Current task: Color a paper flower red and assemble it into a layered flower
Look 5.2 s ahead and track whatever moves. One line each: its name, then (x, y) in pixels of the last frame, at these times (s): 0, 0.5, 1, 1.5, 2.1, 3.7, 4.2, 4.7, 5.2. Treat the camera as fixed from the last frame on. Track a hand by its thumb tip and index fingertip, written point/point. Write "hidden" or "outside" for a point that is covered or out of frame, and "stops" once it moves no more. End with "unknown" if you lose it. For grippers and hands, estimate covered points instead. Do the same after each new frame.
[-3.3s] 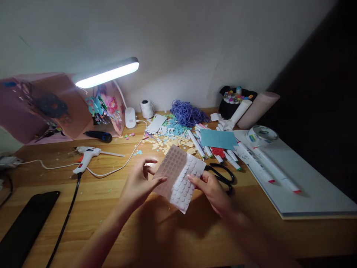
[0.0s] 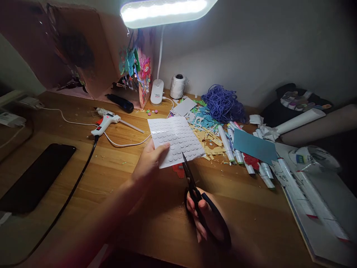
white adhesive dot sheet: (175, 141) (176, 140) (178, 142) (182, 145) (182, 145) (184, 144) (180, 149) (184, 154) (185, 151)
black scissors: (197, 197) (197, 197) (198, 195) (199, 194) (200, 194) (204, 193) (201, 196) (205, 195) (205, 194)
left hand: (171, 143)/(169, 129) (172, 143)/(172, 129) (174, 145)/(174, 131) (177, 148)/(177, 136) (179, 149)/(180, 137) (184, 155)/(188, 147) (178, 144)/(180, 139) (183, 150)/(186, 149) (182, 148)/(185, 144)
right hand: (199, 201)/(191, 210) (206, 203)/(192, 212) (201, 198)/(190, 207) (208, 200)/(188, 206) (207, 202)/(188, 207) (204, 195)/(191, 208) (200, 204)/(187, 208) (208, 199)/(188, 207) (205, 200)/(189, 207)

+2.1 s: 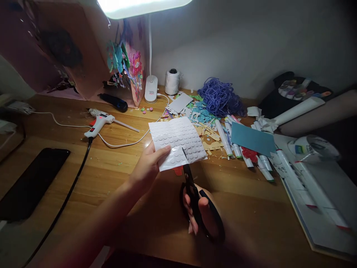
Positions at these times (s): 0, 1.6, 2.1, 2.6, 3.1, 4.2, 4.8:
white adhesive dot sheet: (177, 142) (178, 142) (175, 147) (179, 152) (180, 149) (178, 150) (179, 155)
left hand: (173, 147)/(175, 135) (179, 153)/(183, 145) (172, 142)/(175, 136) (178, 148)/(181, 146) (176, 146)/(180, 142) (173, 142)/(174, 140) (176, 144)/(176, 144)
right hand: (203, 200)/(185, 205) (200, 193)/(188, 206) (197, 202)/(185, 206) (204, 197)/(186, 205) (202, 198)/(187, 205) unknown

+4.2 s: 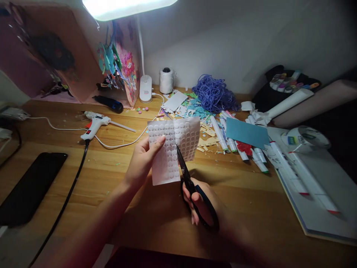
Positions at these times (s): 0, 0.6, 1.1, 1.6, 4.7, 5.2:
white adhesive dot sheet: (173, 147) (174, 151) (174, 151) (182, 158) (208, 155) (195, 149)
black scissors: hidden (191, 191) (189, 192) (193, 189) (229, 166) (227, 163)
left hand: (167, 139)/(169, 138) (170, 141)/(171, 142) (166, 141)/(167, 141) (174, 146)/(174, 149) (220, 140)/(211, 143) (206, 133)/(198, 136)

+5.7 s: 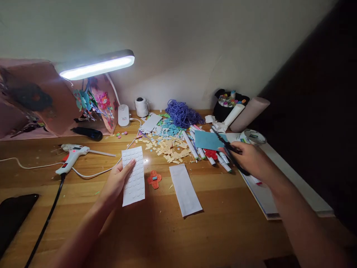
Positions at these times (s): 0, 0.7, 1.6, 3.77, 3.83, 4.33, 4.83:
white adhesive dot sheet: (133, 176) (130, 187) (132, 186) (195, 233) (185, 226) (83, 181) hidden
white adhesive dot strip: (185, 190) (185, 190) (185, 190) (185, 190) (185, 190) (206, 190) (224, 191)
black scissors: (230, 150) (192, 141) (165, 131) stops
left hand: (139, 162)/(139, 164) (135, 168)/(136, 175) (134, 167)/(137, 171) (191, 199)/(205, 217) (183, 205)/(192, 210) (84, 175)/(97, 168) unknown
right hand: (220, 151)/(230, 158) (185, 140)/(189, 141) (167, 134)/(167, 128) outside/(190, 267) (194, 266)/(184, 263) (191, 194)/(183, 187) (226, 194)/(229, 185)

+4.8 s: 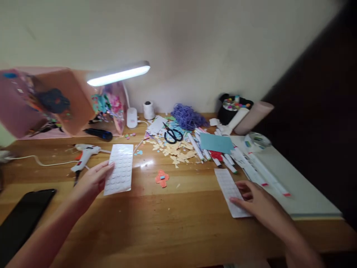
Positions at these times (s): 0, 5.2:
white adhesive dot strip: (231, 192) (198, 174)
right hand: (234, 194)/(236, 185) (200, 176)/(195, 171)

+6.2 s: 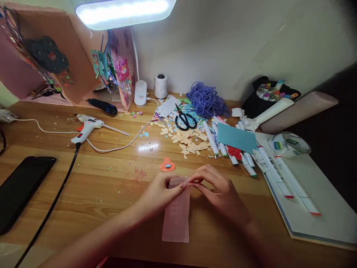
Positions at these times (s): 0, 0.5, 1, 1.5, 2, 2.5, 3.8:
white adhesive dot strip: (177, 211) (176, 211) (181, 214) (239, 185) (260, 192) (265, 197) (265, 197)
right hand: (193, 182)/(191, 184) (195, 183)/(195, 186) (191, 182)/(195, 182) (268, 168)/(267, 171) (278, 174)/(272, 173) (274, 168)/(277, 169) (198, 173)/(203, 167)

